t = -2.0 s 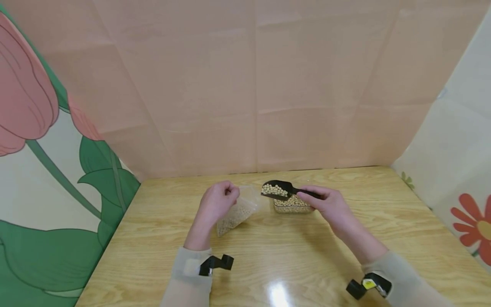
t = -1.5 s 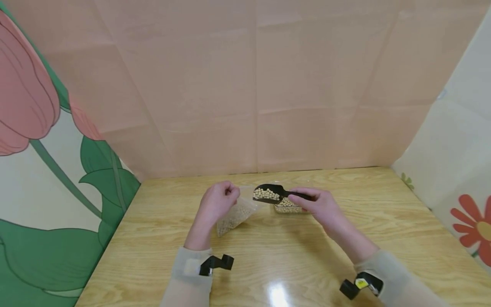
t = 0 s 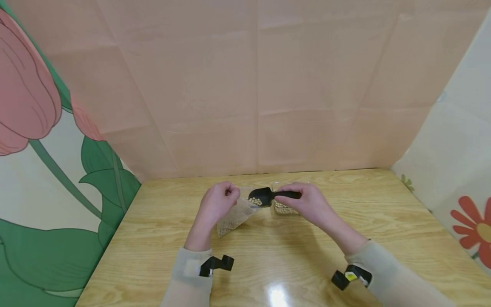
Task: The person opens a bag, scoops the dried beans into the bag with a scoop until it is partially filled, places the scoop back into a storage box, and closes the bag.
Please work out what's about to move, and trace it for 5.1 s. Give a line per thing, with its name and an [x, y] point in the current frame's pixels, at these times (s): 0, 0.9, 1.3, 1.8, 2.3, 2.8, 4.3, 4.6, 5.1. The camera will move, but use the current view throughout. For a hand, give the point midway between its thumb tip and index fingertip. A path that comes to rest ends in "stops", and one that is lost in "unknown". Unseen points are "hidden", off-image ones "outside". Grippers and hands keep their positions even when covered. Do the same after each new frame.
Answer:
black plastic scoop: [268, 196] [269, 194] [274, 194] [283, 192] [296, 191] [306, 190] [314, 190] [311, 192] [309, 193]
right hand: [285, 196] [287, 194] [294, 194] [303, 192] [315, 190] [324, 189] [328, 189] [325, 190] [323, 191]

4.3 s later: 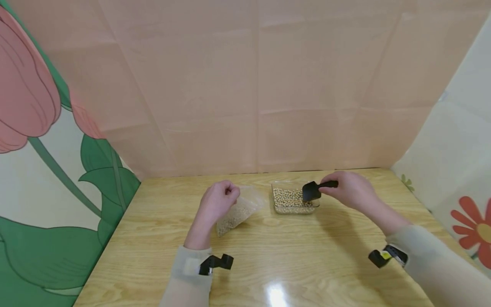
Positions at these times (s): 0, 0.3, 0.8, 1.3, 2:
black plastic scoop: [315, 189] [312, 191] [309, 193] [305, 194] [298, 196]
right hand: [328, 188] [325, 190] [323, 190] [320, 192] [314, 194]

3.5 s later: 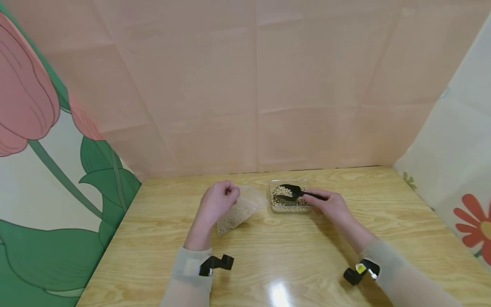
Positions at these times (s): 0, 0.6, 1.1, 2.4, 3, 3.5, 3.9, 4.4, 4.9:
black plastic scoop: [295, 192] [298, 187] [294, 184] [267, 195] [265, 194] [264, 194] [275, 189] [299, 184] [308, 186]
right hand: [313, 193] [319, 189] [315, 186] [286, 194] [283, 195] [282, 195] [295, 191] [319, 185] [326, 185]

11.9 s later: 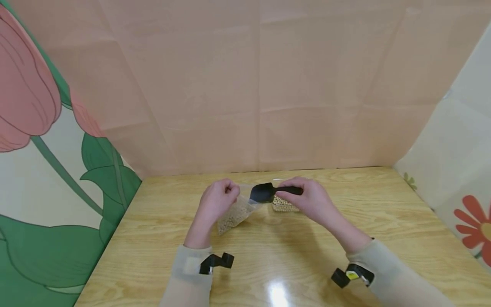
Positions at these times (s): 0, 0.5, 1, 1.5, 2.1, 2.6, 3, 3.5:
black plastic scoop: [269, 192] [290, 185] [307, 182] [315, 183] [314, 185] [309, 187] [306, 189] [300, 190]
right hand: [287, 191] [310, 185] [326, 181] [332, 181] [327, 183] [322, 184] [320, 185] [315, 188]

